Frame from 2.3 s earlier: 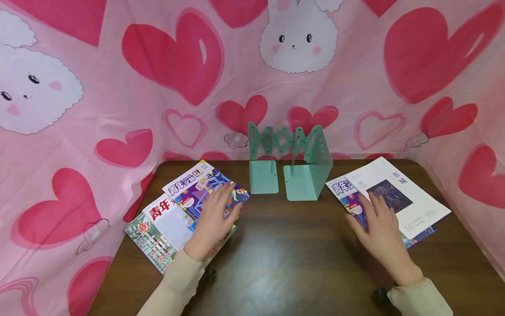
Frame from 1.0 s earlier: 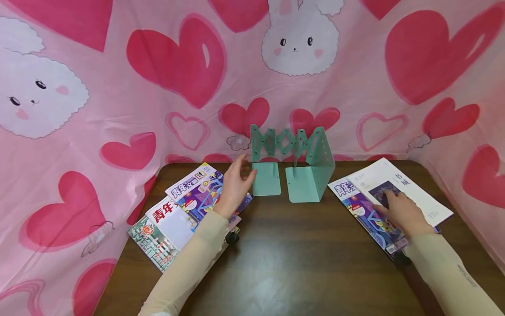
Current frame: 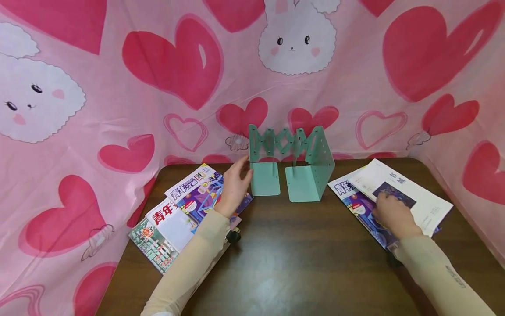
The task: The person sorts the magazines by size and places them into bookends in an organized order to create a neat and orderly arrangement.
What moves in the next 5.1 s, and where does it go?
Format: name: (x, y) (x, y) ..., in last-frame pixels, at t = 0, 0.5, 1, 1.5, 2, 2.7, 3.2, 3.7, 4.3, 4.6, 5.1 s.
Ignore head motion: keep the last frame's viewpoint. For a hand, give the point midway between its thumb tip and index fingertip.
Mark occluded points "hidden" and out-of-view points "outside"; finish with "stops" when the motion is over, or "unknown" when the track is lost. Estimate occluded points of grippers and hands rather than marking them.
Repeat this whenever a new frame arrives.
white magazine with dark square picture: (398, 196) (402, 199) (398, 187) (401, 178) (394, 184) (370, 184) (355, 191) (337, 183) (327, 170) (322, 162) (320, 159)
right hand: (383, 209) (390, 201) (403, 195) (410, 197) (400, 200) (378, 207) (363, 217) (348, 209) (336, 190) (330, 180) (326, 175)

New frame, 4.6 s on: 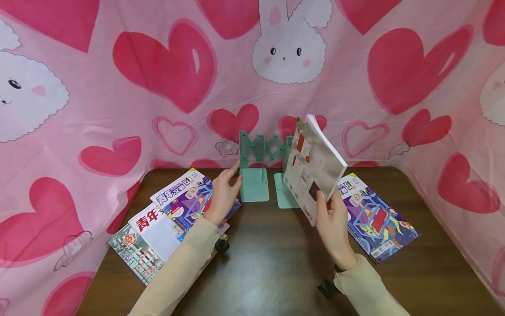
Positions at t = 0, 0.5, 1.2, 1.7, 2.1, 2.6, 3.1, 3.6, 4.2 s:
white magazine with dark square picture: (312, 168) (310, 165) (298, 163) (298, 162) (299, 162) (296, 160) (295, 162) stops
right hand: (319, 185) (315, 181) (302, 177) (300, 178) (299, 180) (296, 179) (295, 182) (309, 190) (335, 203)

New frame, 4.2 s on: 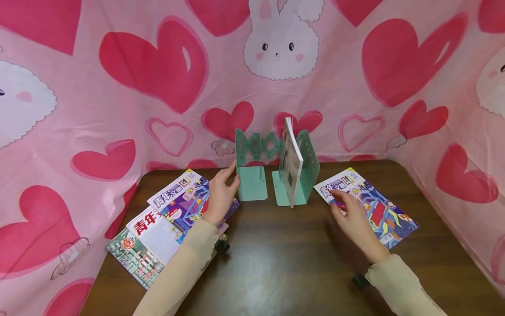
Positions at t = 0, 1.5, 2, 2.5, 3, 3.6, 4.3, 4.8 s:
purple magazine with yellow back: (366, 208) (367, 207) (368, 207) (369, 206) (369, 206) (370, 207) (370, 202) (368, 196)
right hand: (333, 199) (349, 221) (351, 214) (350, 215) (350, 214) (351, 213) (367, 205) (370, 205)

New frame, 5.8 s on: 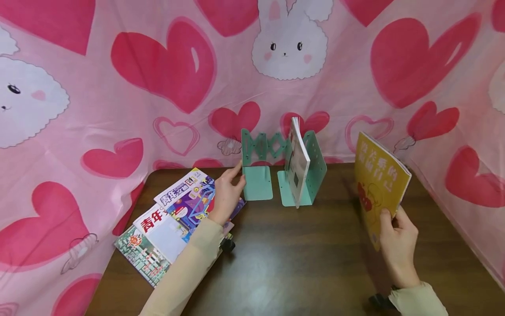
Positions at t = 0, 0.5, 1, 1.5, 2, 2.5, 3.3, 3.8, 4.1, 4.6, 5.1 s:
purple magazine with yellow back: (379, 189) (375, 186) (366, 189) (357, 197) (349, 204) (337, 207) (313, 190) (296, 178) (291, 170) (288, 165) (286, 163)
right hand: (387, 205) (384, 209) (373, 218) (364, 228) (359, 237) (348, 241) (321, 218) (302, 202) (298, 193) (292, 187) (289, 184)

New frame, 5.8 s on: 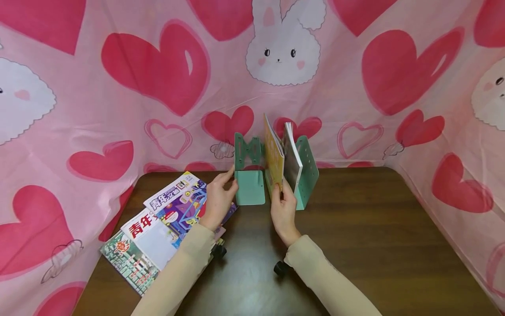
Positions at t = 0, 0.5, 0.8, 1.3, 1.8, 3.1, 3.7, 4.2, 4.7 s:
purple magazine with yellow back: (274, 159) (269, 159) (268, 158) (271, 159) (265, 163) (262, 164) stops
left hand: (235, 172) (235, 171) (235, 171) (235, 171) (235, 171) (235, 172) (235, 173) (236, 179) (235, 199)
right hand: (276, 178) (272, 178) (271, 177) (269, 180) (264, 180) (262, 187) (273, 197) (283, 204) (291, 212)

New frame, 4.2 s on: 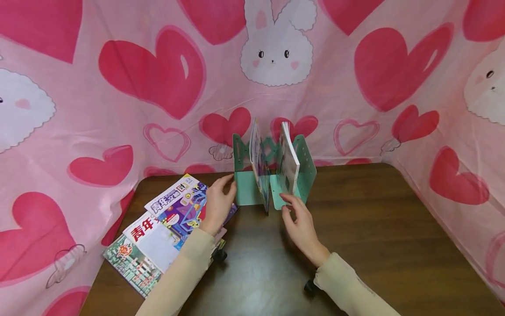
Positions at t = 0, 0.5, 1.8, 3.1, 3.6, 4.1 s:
left hand: (235, 179) (234, 200) (242, 225) (215, 217) (165, 214) (172, 225)
right hand: (281, 203) (290, 210) (318, 171) (312, 165) stops

